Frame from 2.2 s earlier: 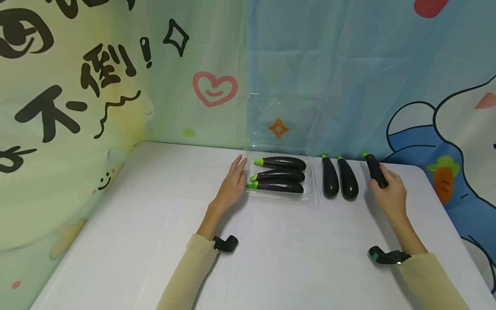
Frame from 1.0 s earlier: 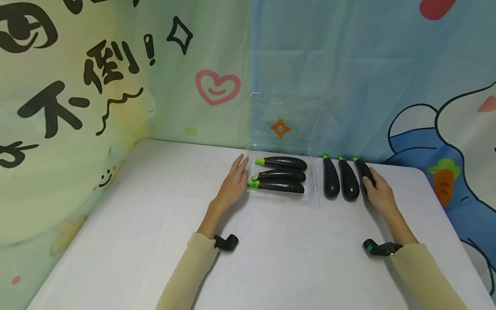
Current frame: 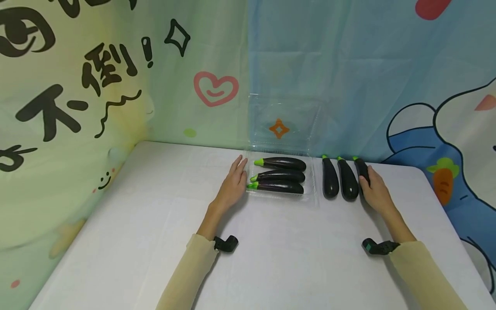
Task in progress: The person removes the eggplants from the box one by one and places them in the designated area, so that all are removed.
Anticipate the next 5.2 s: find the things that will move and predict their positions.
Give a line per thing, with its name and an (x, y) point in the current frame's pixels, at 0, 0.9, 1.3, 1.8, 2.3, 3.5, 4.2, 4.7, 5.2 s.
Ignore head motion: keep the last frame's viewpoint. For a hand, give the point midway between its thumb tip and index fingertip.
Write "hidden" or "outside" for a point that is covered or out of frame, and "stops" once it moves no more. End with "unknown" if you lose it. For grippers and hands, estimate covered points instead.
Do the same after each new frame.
right hand: (369, 170) (369, 170) (369, 170) (372, 166) (346, 161) (290, 180) (278, 181) stops

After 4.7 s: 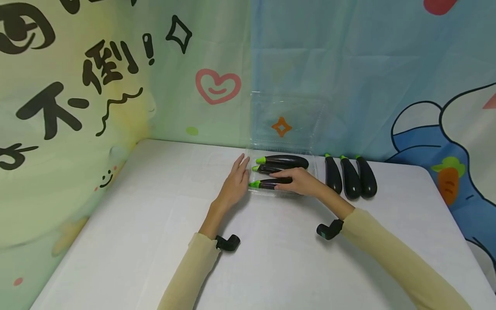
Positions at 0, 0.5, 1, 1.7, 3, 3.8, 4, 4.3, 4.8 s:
dark purple eggplant: (278, 184) (278, 185) (277, 184) (277, 179) (289, 166) (325, 187) (334, 194) (346, 200) (346, 208)
right hand: (277, 181) (278, 182) (276, 182) (276, 178) (293, 163) (331, 185) (339, 190) (350, 197) (350, 204)

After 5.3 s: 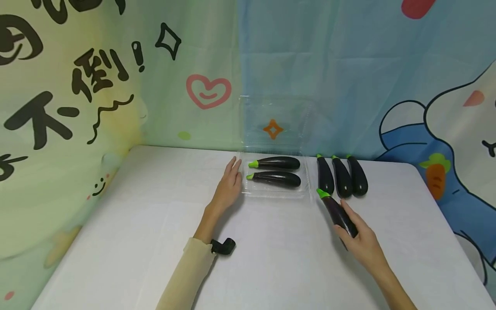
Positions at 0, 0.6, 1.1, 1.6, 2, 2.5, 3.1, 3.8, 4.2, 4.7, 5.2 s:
dark purple eggplant: (339, 215) (338, 224) (334, 227) (332, 229) stops
right hand: (341, 209) (339, 214) (337, 218) (336, 219) (336, 219) (335, 218) (335, 218) (336, 214) (339, 203) (321, 204) (310, 199)

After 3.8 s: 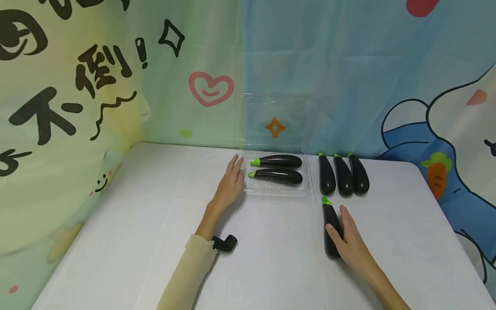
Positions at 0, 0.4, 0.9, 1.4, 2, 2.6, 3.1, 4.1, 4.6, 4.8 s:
right hand: (338, 212) (340, 201) (322, 202) (312, 197) (298, 188) (280, 177) (274, 176) stops

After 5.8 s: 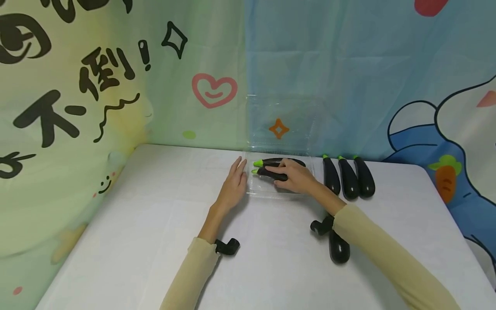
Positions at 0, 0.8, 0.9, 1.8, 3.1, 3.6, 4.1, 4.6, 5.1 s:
dark purple eggplant with pale stem: (277, 176) (298, 171) (300, 173) (317, 178) (343, 192) (344, 194) (353, 198) (357, 202) (360, 206)
right hand: (276, 174) (301, 170) (304, 172) (321, 177) (346, 190) (348, 192) (353, 196) (363, 198) (362, 205)

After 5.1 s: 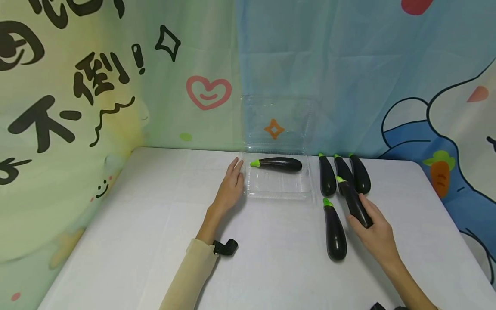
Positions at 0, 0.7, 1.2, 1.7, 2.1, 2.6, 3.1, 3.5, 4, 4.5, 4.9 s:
dark purple eggplant with pale stem: (355, 203) (356, 221) (354, 223) (355, 223) (355, 224) (353, 225) (353, 225) (353, 226) (354, 230) stops
right hand: (357, 202) (360, 214) (357, 215) (358, 217) (359, 217) (355, 217) (354, 218) (354, 218) (363, 207) (355, 199) (334, 198)

